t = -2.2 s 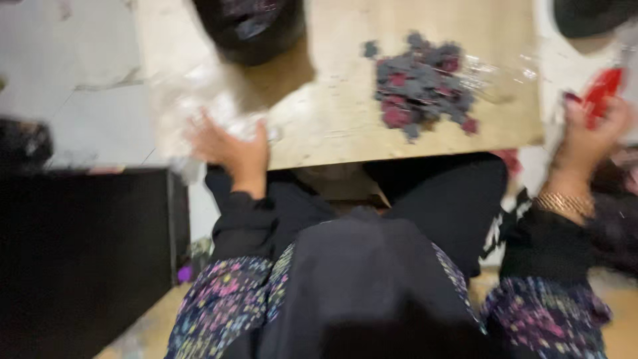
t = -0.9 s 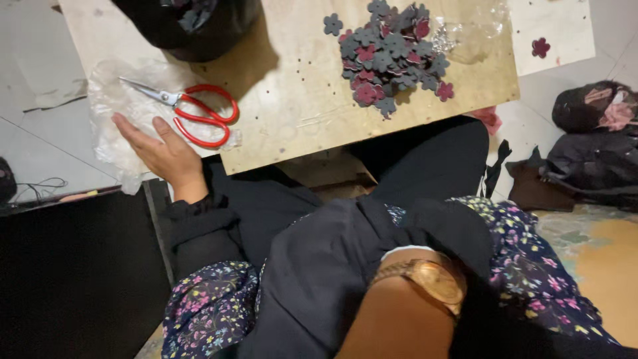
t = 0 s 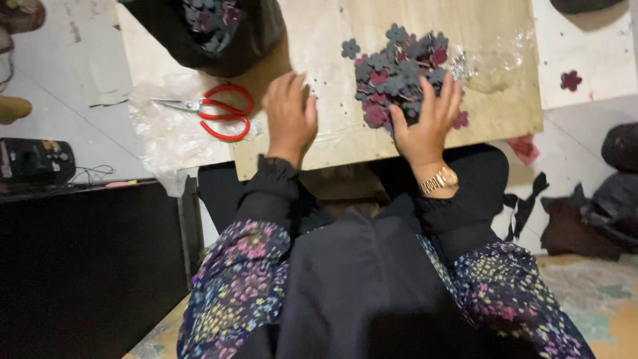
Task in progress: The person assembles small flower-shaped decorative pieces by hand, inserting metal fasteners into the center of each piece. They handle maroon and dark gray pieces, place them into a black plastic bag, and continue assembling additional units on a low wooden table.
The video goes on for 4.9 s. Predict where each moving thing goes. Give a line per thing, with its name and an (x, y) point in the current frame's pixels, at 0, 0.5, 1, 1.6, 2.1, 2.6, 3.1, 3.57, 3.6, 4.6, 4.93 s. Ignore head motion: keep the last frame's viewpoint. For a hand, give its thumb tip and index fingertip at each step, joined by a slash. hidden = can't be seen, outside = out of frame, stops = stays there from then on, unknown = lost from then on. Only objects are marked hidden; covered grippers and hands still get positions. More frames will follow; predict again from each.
large black plastic bag of flower pieces: (207, 30) (167, 26) (226, 38) stops
pile of gray and maroon flower pieces: (401, 78) (401, 78) (402, 75) (403, 74) (401, 77) (404, 74) (403, 77) (368, 67) (362, 62) (350, 73) (350, 73)
left hand: (315, 100)/(301, 72) (303, 49)/(266, 19) (366, 99)/(354, 67) (375, 103)/(377, 78) (378, 119)/(376, 97) (375, 116)/(374, 83) (377, 111)/(370, 78) (366, 108)/(351, 78) (360, 108)/(346, 79) (340, 108)/(328, 95) (341, 107)/(328, 91)
right hand: (390, 104)/(420, 76) (387, 110)/(417, 82) (394, 107)/(410, 91) (430, 96)/(430, 85) (430, 104)/(429, 95) (424, 96)/(438, 82) (460, 102)/(471, 92) (381, 101)/(396, 78) (379, 102)/(392, 78) (402, 49)/(410, 37) (397, 47)/(408, 39)

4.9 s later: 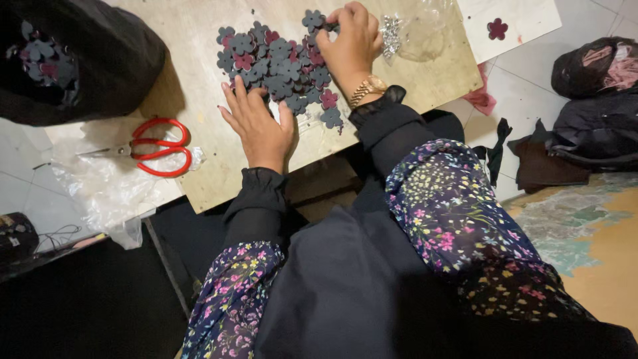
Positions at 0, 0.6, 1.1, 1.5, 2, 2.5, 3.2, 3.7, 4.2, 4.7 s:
small clear plastic packet: (417, 35) (417, 35) (417, 35) (403, 40) (386, 48) (391, 50) (383, 56) (363, 53) stops
heap of small metal fasteners: (391, 36) (391, 36) (391, 36) (391, 44) (403, 53) (413, 35) (406, 38) (379, 39) (377, 39) (379, 45)
dark maroon flower piece: hidden (305, 68) (260, 111) (254, 113) (245, 101) (250, 100) (249, 99) (366, 84) (355, 80) (358, 81)
left hand: (282, 106)/(263, 94) (272, 109)/(266, 98) (264, 115)/(262, 113) (244, 112)/(248, 115) (243, 105)/(240, 98) (251, 103)/(247, 101) (251, 102)/(249, 102) (358, 87)/(357, 86) (352, 85)/(352, 82) (354, 84)/(353, 88)
right hand: (322, 31)/(330, 21) (314, 69)/(314, 65) (334, 81)/(342, 67) (401, 23)/(417, 23) (388, 61)/(406, 27) (410, 47)/(420, 44) (407, 47)/(419, 38) (390, 56)/(401, 48) (394, 55)/(402, 45) (392, 32)/(395, 28)

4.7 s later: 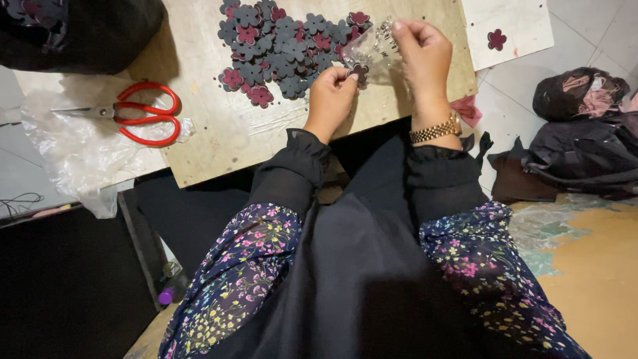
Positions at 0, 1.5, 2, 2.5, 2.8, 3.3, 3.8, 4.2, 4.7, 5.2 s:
small clear plastic packet: (373, 46) (358, 46) (361, 43) (385, 44) (379, 47) (384, 45) (400, 41) (392, 50) (397, 59) (458, 46)
heap of small metal fasteners: (385, 38) (353, 58) stops
dark maroon flower piece: (359, 73) (388, 104) (384, 96) (380, 90) (378, 86) (373, 80) (370, 80) (372, 88) (366, 86) (363, 81)
left hand: (356, 75)/(354, 79) (380, 107)/(379, 98) (378, 100)/(376, 88) (371, 94)/(369, 86) (369, 91)/(366, 84) (364, 87)/(363, 79) (363, 88)/(361, 78) (365, 93)/(364, 85) (360, 92)/(359, 86) (357, 86)/(355, 79)
right hand: (399, 26)/(402, 23) (371, 18)/(371, 12) (386, 6)/(386, 6) (424, 14)/(425, 16) (417, 15)/(420, 15) (406, 37)/outside (439, 23)/outside (429, 37)/(438, 15) (438, 27)/(437, 26) (504, 40)/(489, 27)

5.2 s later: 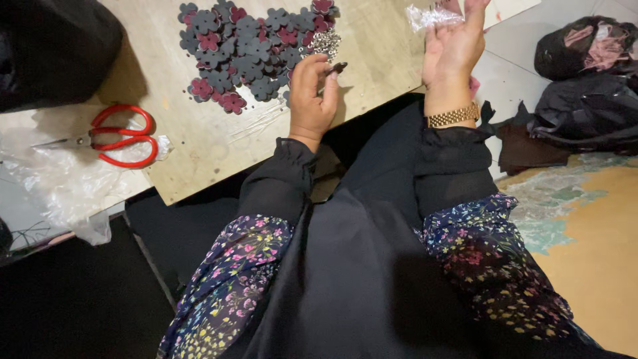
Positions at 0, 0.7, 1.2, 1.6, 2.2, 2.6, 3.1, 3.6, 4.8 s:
dark maroon flower piece: (338, 68) (282, 80) (296, 78) (300, 74) (294, 79) (299, 80) (296, 87) stops
left hand: (332, 75)/(328, 67) (280, 86)/(280, 74) (292, 87)/(292, 77) (296, 83)/(298, 76) (292, 87)/(294, 80) (294, 91)/(296, 83) (294, 95)/(297, 88) (293, 91)/(299, 89) (294, 98)/(295, 93)
right hand: (485, 1)/outside (335, 50)/(338, 43) (344, 47)/(348, 45) (330, 61)/(333, 60) (300, 85)/(298, 77) (302, 86)/(303, 72) (304, 91)/(300, 85) (305, 91)/(301, 87) (303, 96)/(300, 87)

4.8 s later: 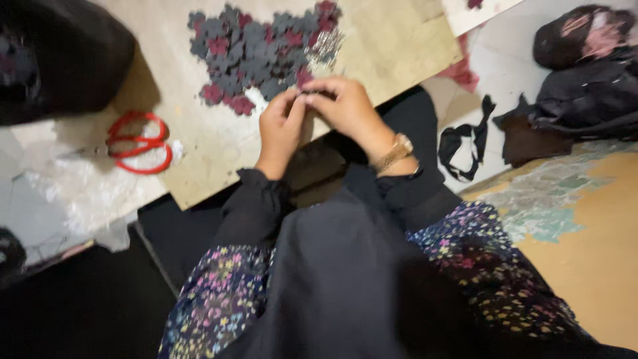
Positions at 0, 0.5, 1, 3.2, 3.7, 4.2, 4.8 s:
maroon flower piece: (475, 3) (475, 3) (475, 3) (475, 3) (475, 3) outside outside
left hand: (302, 100)/(302, 95) (289, 102)/(287, 86) (291, 106)/(292, 97) (289, 116)/(290, 107) (290, 115)/(291, 105) (288, 108)/(288, 100) (285, 102)/(270, 79)

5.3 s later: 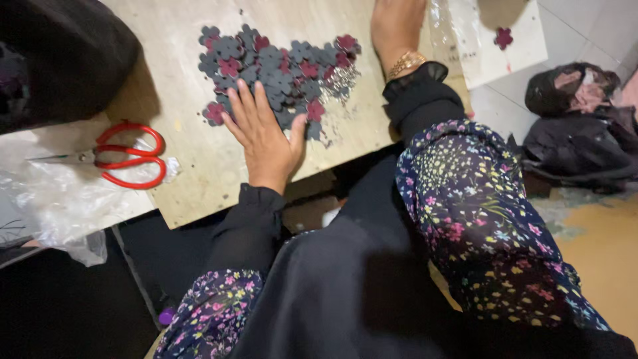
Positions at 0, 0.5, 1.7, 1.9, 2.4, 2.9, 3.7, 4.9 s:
maroon flower piece: hidden outside (302, 121) (285, 117) (274, 105) (273, 104) (289, 104) (295, 117)
left hand: (303, 117)/(255, 85) (306, 121)/(259, 88) (300, 132)/(294, 110) (281, 121)/(283, 107) (267, 117)/(267, 94) (268, 117)/(268, 95) (282, 112)/(285, 104) (285, 125)/(290, 119)

